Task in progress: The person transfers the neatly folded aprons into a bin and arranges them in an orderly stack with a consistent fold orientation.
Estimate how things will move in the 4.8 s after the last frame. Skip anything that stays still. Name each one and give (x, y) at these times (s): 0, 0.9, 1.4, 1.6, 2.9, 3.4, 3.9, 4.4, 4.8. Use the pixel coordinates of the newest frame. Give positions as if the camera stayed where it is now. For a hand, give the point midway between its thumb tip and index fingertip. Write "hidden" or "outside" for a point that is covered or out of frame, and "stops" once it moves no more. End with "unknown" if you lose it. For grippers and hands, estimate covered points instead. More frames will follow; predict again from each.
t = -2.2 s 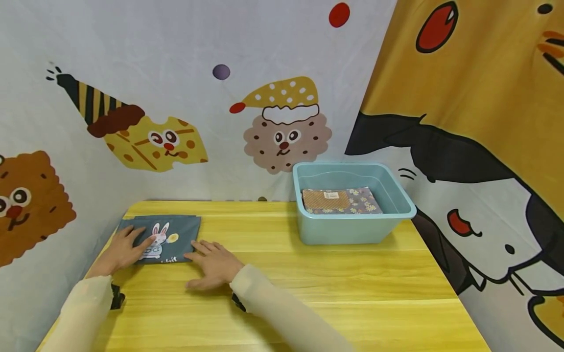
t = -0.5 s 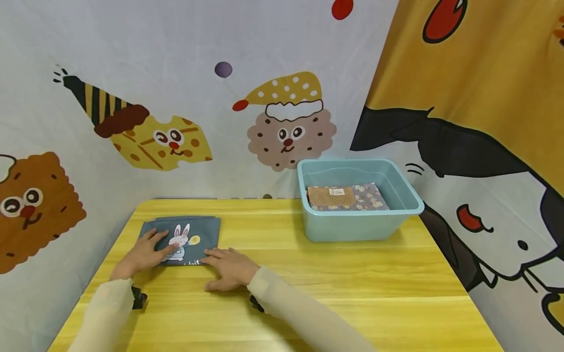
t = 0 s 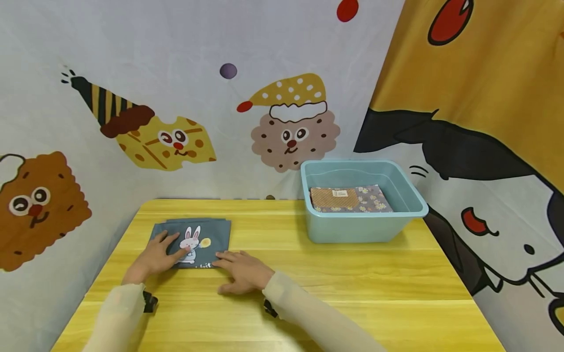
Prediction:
folded blue apron with rabbit print: (189, 243) (202, 246) (210, 247) (213, 247) (243, 252) (254, 256) (259, 257) stops
left hand: (183, 243) (196, 247) (204, 248) (208, 249) (237, 253) (249, 257) (251, 257) (237, 245) (225, 240)
right hand: (214, 278) (227, 282) (236, 284) (240, 285) (273, 290) (288, 292) (295, 289) (293, 264) (296, 248)

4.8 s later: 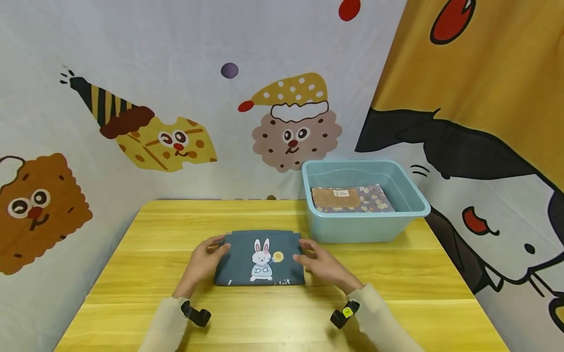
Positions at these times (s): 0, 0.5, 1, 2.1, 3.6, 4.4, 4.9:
folded blue apron with rabbit print: (261, 258) (262, 259) (262, 258) (260, 260) (262, 241) (295, 223) (315, 212)
left hand: (226, 241) (224, 246) (223, 249) (224, 253) (219, 230) (248, 210) (269, 199)
right hand: (298, 248) (299, 249) (300, 249) (298, 254) (306, 231) (342, 213) (360, 203)

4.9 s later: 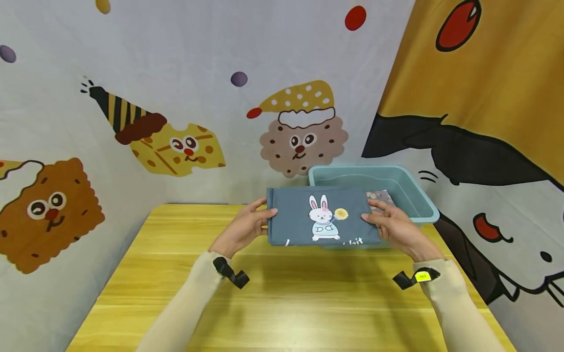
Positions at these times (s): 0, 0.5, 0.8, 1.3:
folded blue apron with rabbit print: (322, 216) (339, 204) (348, 197) (363, 190)
left hand: (276, 202) (294, 190) (306, 185) (318, 179)
right hand: (368, 207) (386, 196) (393, 190) (404, 181)

